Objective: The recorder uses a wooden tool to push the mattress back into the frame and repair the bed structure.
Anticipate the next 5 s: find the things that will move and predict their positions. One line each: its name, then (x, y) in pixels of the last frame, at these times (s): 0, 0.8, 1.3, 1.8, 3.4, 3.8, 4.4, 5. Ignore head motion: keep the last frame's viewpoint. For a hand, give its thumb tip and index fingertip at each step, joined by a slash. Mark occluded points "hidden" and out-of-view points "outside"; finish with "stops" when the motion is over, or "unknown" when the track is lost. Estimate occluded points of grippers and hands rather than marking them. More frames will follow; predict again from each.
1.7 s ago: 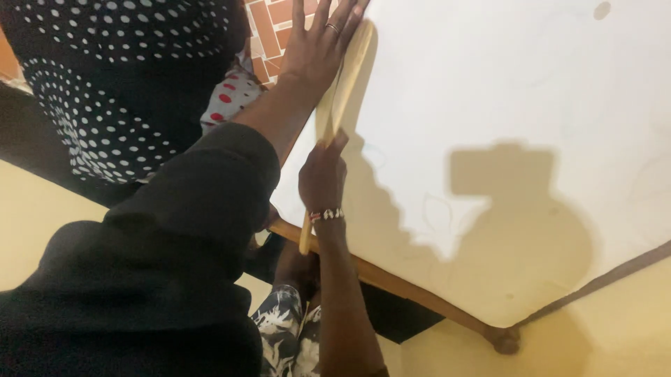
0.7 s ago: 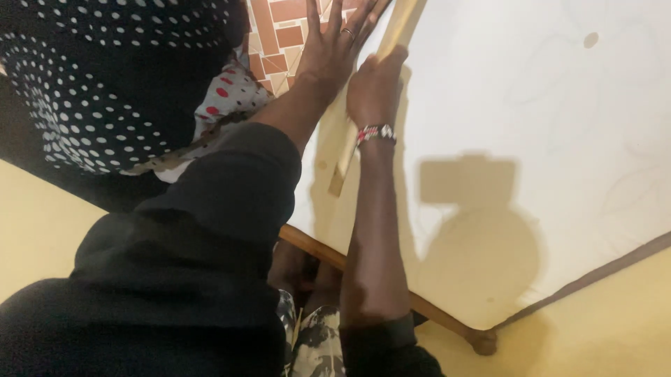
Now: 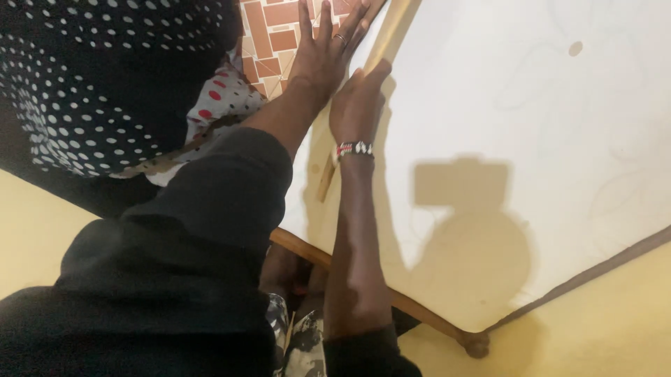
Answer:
long wooden paddle: (367, 84) (376, 62) (379, 53) (384, 60) (326, 183) (342, 146) (345, 186) (310, 221)
left hand: (356, 65)/(368, 16) (360, 62)/(372, 17) (340, 75)/(370, 23) (340, 70)/(370, 24) (341, 59)/(370, 16) (353, 42)/(352, 39) (346, 74)/(364, 45) (340, 84)/(365, 53)
right hand: (357, 72)/(377, 63) (371, 45)/(393, 38) (377, 27)/(388, 37) (377, 37)/(391, 44) (319, 161)/(326, 162) (335, 130)/(356, 114) (333, 155)/(345, 162) (308, 192)/(321, 193)

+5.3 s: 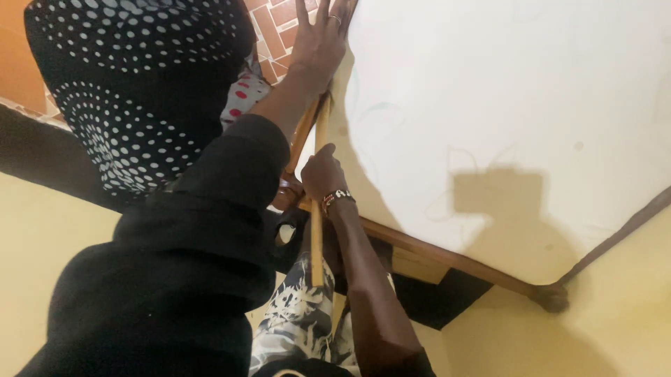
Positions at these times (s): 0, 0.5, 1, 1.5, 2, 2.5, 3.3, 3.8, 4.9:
long wooden paddle: (319, 186) (300, 205) (320, 209) (304, 231) (315, 252) (321, 194) (321, 123) (361, 45) (409, 106)
left hand: (318, 82)/(338, 16) (325, 64)/(337, 19) (338, 49)/(347, 10) (337, 50)/(349, 13) (323, 45)/outside (321, 50)/outside (315, 59)/outside (321, 35)/outside (337, 33)/outside
right hand: (310, 162)/(327, 162) (278, 173)/(306, 175) (309, 210)/(320, 210) (295, 232)/(308, 222) (310, 218)/(317, 212) (318, 168)/(326, 171) (321, 93)/(331, 98) (363, 13)/(374, 20) (400, 94)/(439, 56)

